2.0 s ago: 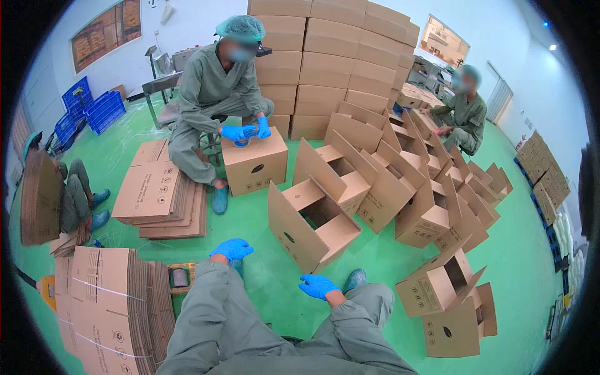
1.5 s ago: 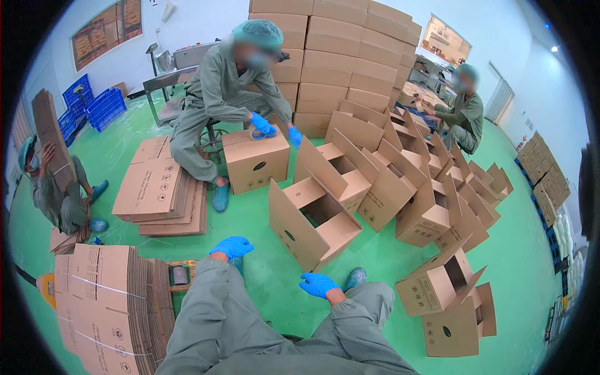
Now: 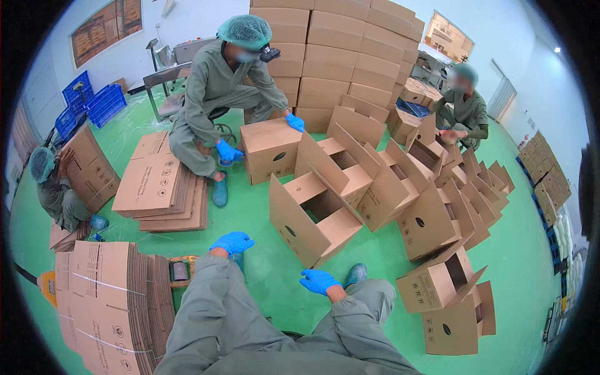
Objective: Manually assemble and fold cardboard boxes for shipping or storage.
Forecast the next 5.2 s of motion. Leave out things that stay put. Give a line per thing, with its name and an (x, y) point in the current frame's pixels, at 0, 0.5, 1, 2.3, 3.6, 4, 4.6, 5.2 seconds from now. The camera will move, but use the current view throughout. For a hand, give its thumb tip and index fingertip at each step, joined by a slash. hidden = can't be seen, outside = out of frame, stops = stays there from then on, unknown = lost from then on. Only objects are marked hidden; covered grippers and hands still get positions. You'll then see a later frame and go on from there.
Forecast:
open cardboard box with leaf logo: (312, 217) (312, 217) (312, 217) (312, 217) (312, 217) (279, 214) (317, 198) (317, 198)
left hand: (253, 244)/(248, 242) (253, 245)/(248, 243) (252, 246)/(247, 244) (252, 247)/(247, 245) (252, 245)/(248, 243) (248, 234)/(234, 219) (282, 267)/(279, 253) (281, 276)/(276, 268)

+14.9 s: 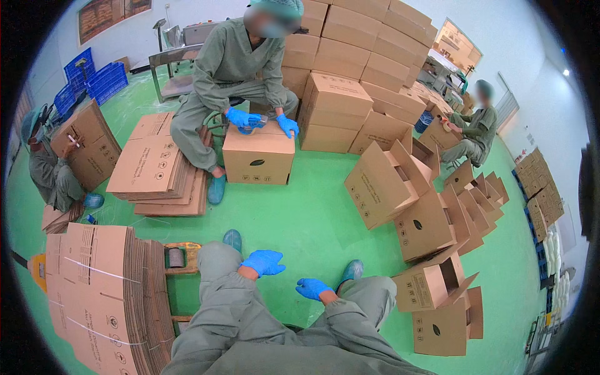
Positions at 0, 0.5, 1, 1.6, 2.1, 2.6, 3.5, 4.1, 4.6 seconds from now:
left hand: (285, 268)/(279, 258) (284, 268)/(278, 258) (284, 268)/(278, 258) (282, 271)/(277, 258) (299, 271)/(294, 259) (300, 273)/(295, 261) (292, 274)/(289, 258) (291, 273)/(287, 262) (296, 270)/(295, 270)
right hand: (298, 288)/(301, 283) (297, 288)/(300, 283) (297, 288)/(300, 283) (353, 276)/(357, 262) (348, 349)/(360, 341) (355, 355)/(359, 352) (343, 369)/(341, 374) (356, 365)/(352, 366) (358, 362)/(364, 358)

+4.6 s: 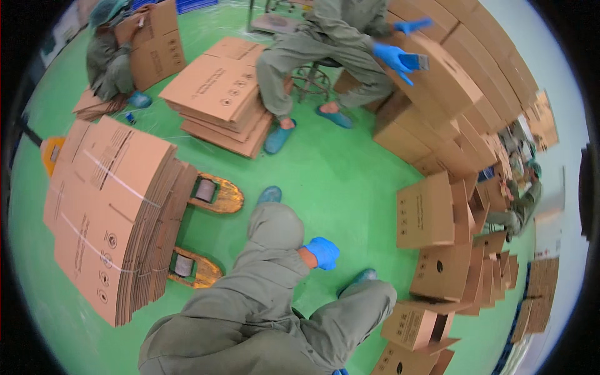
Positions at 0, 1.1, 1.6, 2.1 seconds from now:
right hand: (335, 369)/(339, 367) (336, 372)/(333, 367) (329, 371)/(327, 369) outside

